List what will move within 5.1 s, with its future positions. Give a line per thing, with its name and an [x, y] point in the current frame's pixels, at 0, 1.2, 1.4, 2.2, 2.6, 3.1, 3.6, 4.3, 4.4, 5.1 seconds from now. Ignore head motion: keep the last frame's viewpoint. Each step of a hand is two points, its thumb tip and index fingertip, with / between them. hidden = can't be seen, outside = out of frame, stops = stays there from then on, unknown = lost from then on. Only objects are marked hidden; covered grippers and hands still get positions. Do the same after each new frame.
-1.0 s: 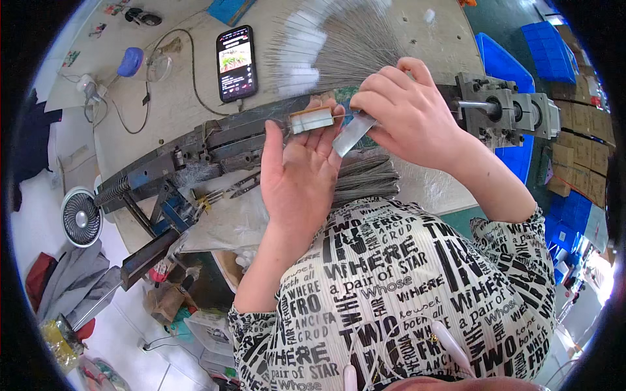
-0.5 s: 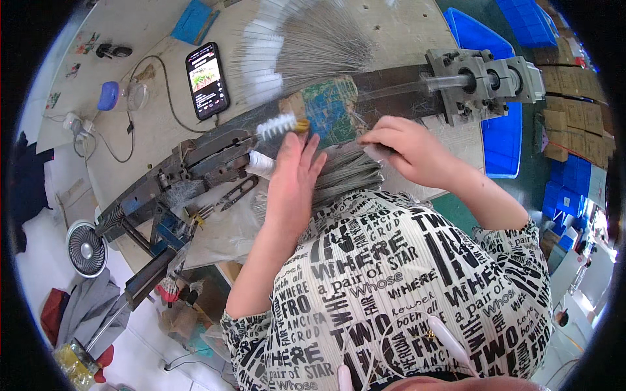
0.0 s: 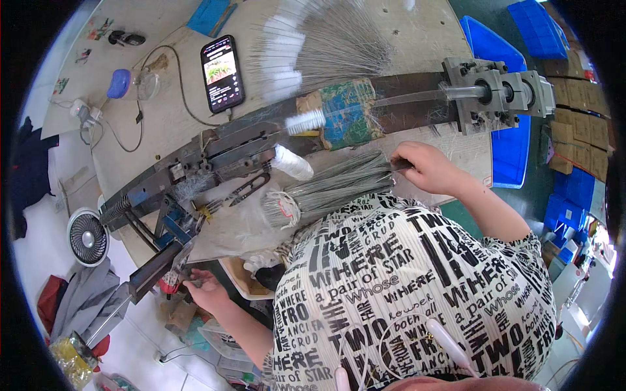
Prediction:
flat metal blade: [400, 165] [304, 158] [357, 156] [332, 161] [319, 163] [300, 136] [351, 134] [420, 130] [448, 79] [318, 103]
yellow-brown bristle holder: [308, 132] [308, 132] [308, 132] [302, 128] [299, 127] [310, 124] [320, 123] [394, 151] [400, 105] [310, 121]
wire brush with white bristles: [305, 121] [305, 121] [315, 129] hidden hidden hidden hidden hidden hidden hidden
left hand: [182, 282]/[189, 272] [247, 212]/[272, 170] [241, 215]/[264, 159] [356, 128]/[350, 126] [278, 160]/[278, 147] [317, 161]/[314, 142] [204, 225]/[214, 218] [207, 226]/[212, 219] [272, 189]/[287, 185] [299, 134]/[323, 134]
right hand: [405, 171]/[397, 160] [301, 164]/[305, 159] [353, 150]/[348, 131] [430, 9]/outside [333, 140]/[319, 135] [314, 129]/[291, 123] [359, 144]/[328, 122] [406, 138]/[396, 129] [412, 101]/[397, 85] [322, 110]/[309, 101]

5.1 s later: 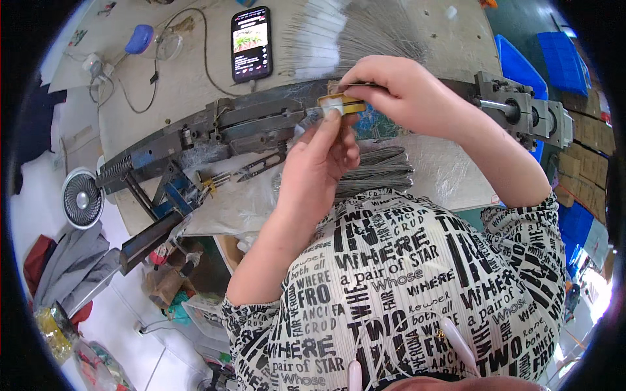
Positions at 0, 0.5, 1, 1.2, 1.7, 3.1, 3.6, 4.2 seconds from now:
flat metal blade: [356, 88] [354, 96] [353, 105] [333, 117] [370, 120] [469, 134] [341, 139] [432, 118]
yellow-brown bristle holder: [343, 105] [335, 97] [331, 98] [329, 97] [327, 93] [333, 102] stops
wire brush with white bristles: [333, 106] [331, 106] [330, 107] [329, 106] [328, 102] [341, 102] [341, 102] [347, 33]
thin bent metal wire: hidden hidden hidden hidden hidden hidden [173, 154] [253, 118]
left hand: [333, 114]/[355, 120] [287, 101]/[345, 87] [284, 102]/[341, 89] [281, 103]/[338, 87] [277, 100]/[336, 86] [192, 238]/[204, 227] [262, 175]/[280, 155] [265, 155]/[289, 144]
right hand: [358, 95]/[347, 84] [386, 112]/[371, 104] [395, 105]/[383, 97] [386, 115]/[375, 107] [390, 104]/[388, 96] [446, 139]/[444, 136] [334, 149]/[330, 134] [443, 116]/[441, 110]

